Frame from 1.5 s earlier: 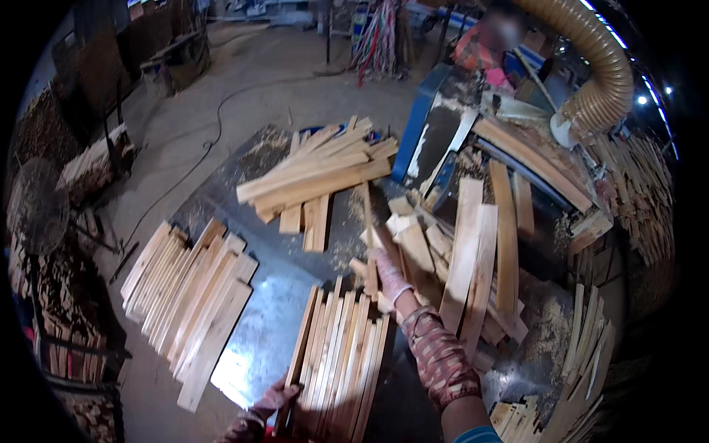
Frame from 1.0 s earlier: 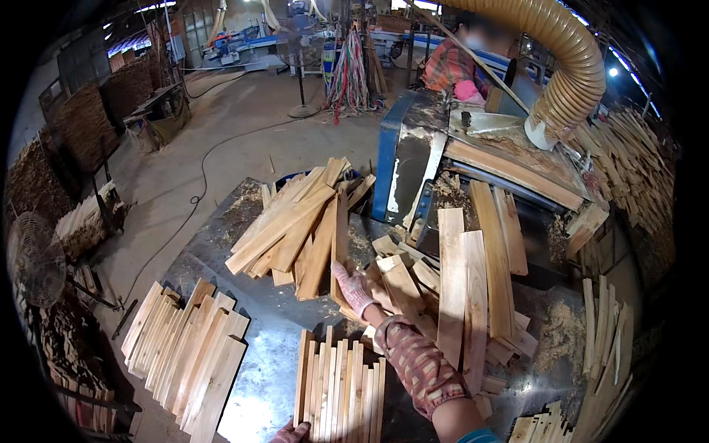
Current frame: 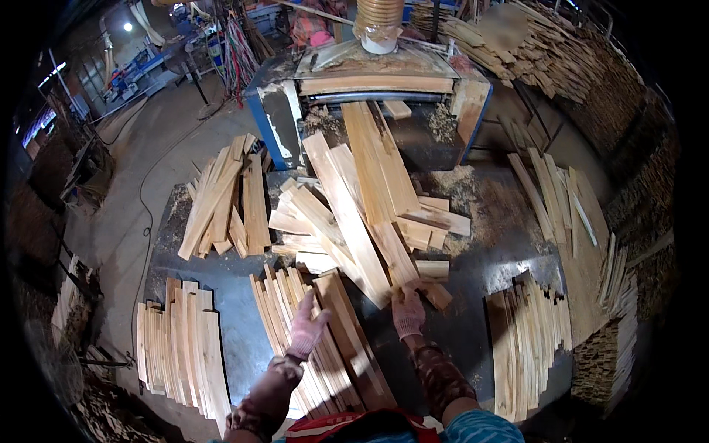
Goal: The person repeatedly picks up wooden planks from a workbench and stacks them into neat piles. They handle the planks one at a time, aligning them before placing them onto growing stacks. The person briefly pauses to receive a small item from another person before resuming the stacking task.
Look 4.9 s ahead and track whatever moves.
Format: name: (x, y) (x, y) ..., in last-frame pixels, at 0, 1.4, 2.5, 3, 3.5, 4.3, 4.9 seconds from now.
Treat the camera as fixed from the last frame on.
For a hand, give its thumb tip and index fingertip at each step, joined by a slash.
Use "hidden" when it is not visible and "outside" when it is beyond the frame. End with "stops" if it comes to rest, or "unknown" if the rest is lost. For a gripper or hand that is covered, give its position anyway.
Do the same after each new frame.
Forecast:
long pale wooden plank: (346, 216) (266, 313) (239, 315) (217, 352) (215, 362) stops
pale knotted wooden plank: (374, 221) (374, 221) (354, 261) (346, 278) (261, 288) (262, 329) (262, 329)
dark-streaked wooden plank: hidden (332, 195) (332, 195) (332, 195) (332, 195) (335, 253) (251, 211)
golden wooden plank: hidden (346, 225) (346, 225) (346, 225) (346, 225) (346, 225) (340, 206)
left hand: (327, 310)/(310, 291) (284, 333)/(300, 336) (247, 356)/(247, 356) (220, 380)/(208, 379) (274, 340)/(277, 335) (309, 329)/(311, 320) (235, 276)/(236, 266)
right hand: (393, 298)/(408, 285) (371, 396)/(366, 383) (392, 321)/(385, 317) (372, 337)/(361, 336) (374, 300)/(374, 292) (349, 322)/(350, 320) (366, 260)/(373, 256)

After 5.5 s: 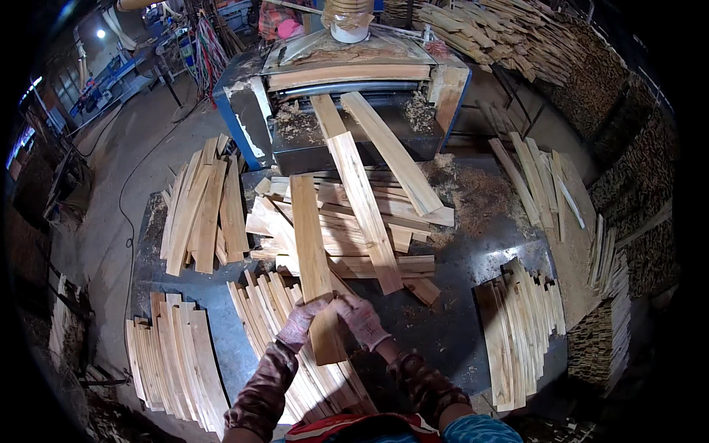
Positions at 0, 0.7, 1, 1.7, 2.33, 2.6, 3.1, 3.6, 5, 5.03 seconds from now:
golden wooden plank: (314, 266) (292, 275) (311, 338) (235, 355) (249, 349) hidden hidden hidden hidden hidden
light wooden plank: (363, 210) (345, 262) (327, 310) (457, 331) (479, 323) (485, 333) stops
long whitish wooden plank: (390, 153) (390, 153) (390, 153) (390, 153) (390, 153) (390, 153) (402, 239) (369, 375) (333, 342) (333, 342)
cream knotted wooden plank: (329, 116) (329, 116) (329, 116) (329, 116) (329, 116) (329, 116) (311, 211) (277, 280) (247, 351) (249, 347)
pale yellowish wooden plank: hidden hidden hidden hidden (341, 118) (341, 118) (341, 118) (341, 118) (335, 306) (334, 308)
left hand: (324, 304)/(330, 293) (323, 328)/(324, 314) (330, 360)/(332, 346) (234, 362)/(234, 360) (264, 318)/(245, 302) (325, 222)/(315, 212) (318, 285)/(321, 279) (289, 349)/(290, 339) (274, 403)/(278, 399) (279, 403)/(283, 400)
right hand: (337, 303)/(341, 295) (333, 344)/(358, 312) (339, 360)/(349, 345) (454, 346)/(457, 341) (492, 348)/(497, 349) (445, 308)/(467, 294) (406, 318)/(413, 307) (412, 409)/(418, 401) (389, 337)/(388, 336) (389, 341)/(388, 339)

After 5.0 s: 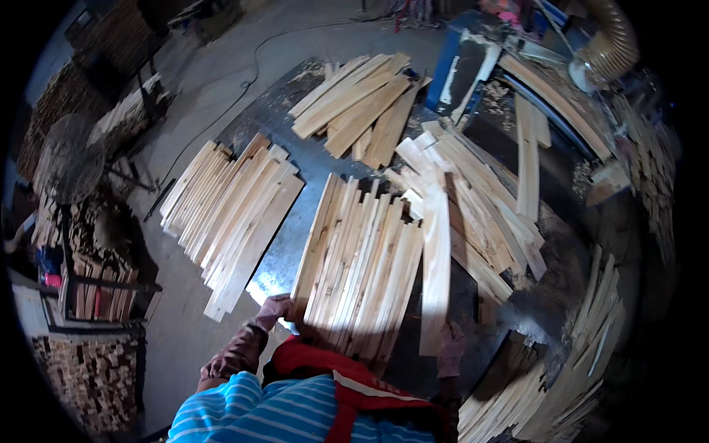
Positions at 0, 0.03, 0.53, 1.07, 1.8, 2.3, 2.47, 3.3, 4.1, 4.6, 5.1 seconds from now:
pale yellowish wooden plank: (435, 266) (437, 267) (357, 288) (269, 228) (281, 249) (274, 230) stops
pale knotted wooden plank: (527, 155) (527, 155) (527, 155) (508, 146) (461, 290) (418, 286) (406, 291) (411, 287) hidden hidden hidden
tan wooden plank: (541, 124) (541, 124) (541, 124) (541, 124) (541, 124) (541, 124) (541, 124) (313, 214) (362, 109) stops
long cream wooden plank: hidden hidden hidden hidden (545, 145) (545, 145) (545, 145) (486, 193) (317, 235) (330, 246) (323, 252)
left hand: (292, 303)/(296, 302) (297, 307)/(302, 305) (328, 282)/(338, 251) (250, 256)/(250, 253) (281, 292)/(264, 275) (245, 263)/(241, 257) (278, 264)/(270, 252) (292, 249)/(295, 253) (326, 257)/(347, 261) (338, 265)/(363, 268) (304, 226)/(341, 230)
right hand: (445, 323)/(443, 321) (443, 327)/(442, 324) (395, 314)/(400, 310) (472, 216)/(502, 202) (462, 335)/(450, 333) (407, 341)/(411, 342) (412, 313)/(413, 311) (469, 277)/(471, 267) (394, 276)/(384, 277) (441, 334)/(433, 333) (481, 280)/(483, 280)

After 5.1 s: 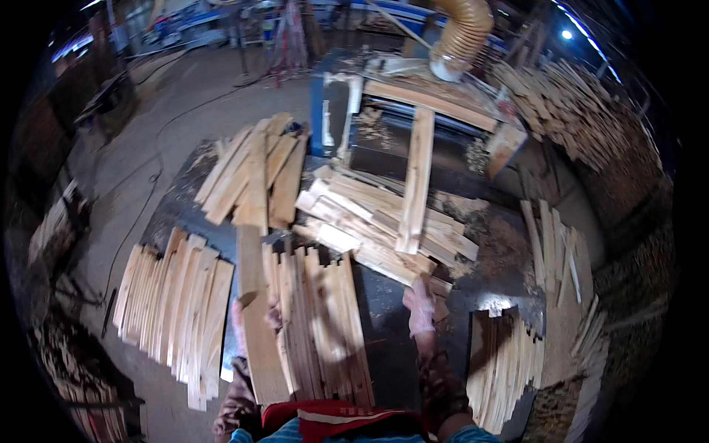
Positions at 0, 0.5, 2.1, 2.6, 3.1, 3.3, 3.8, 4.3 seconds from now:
long cream wooden plank: (258, 316) (258, 311) (265, 291) hidden hidden hidden hidden hidden
dark-grained wooden plank: (415, 177) (417, 174) (262, 300) (255, 305) (255, 305) (255, 305) (255, 305) hidden
short wooden plank: hidden hidden (408, 237) (349, 259) (325, 283) (312, 293) (248, 331) (252, 321)
smooth tan wooden plank: hidden hidden (365, 226) (365, 226) (345, 241) (374, 269) (377, 286) (353, 286)
left hand: (236, 299)/(268, 293) (259, 339)/(258, 331) (291, 292)/(282, 278) (363, 300)/(363, 296) (327, 298)/(341, 299) (305, 305)/(319, 303) (256, 350)/(253, 344) (257, 345)/(249, 333)
right hand: (414, 287)/(416, 287) (395, 246)/(425, 224) (439, 261)/(442, 256) (365, 332)/(361, 312) (391, 282)/(394, 270) (403, 301)/(386, 306) (406, 323)/(382, 325) (375, 338)/(366, 341)

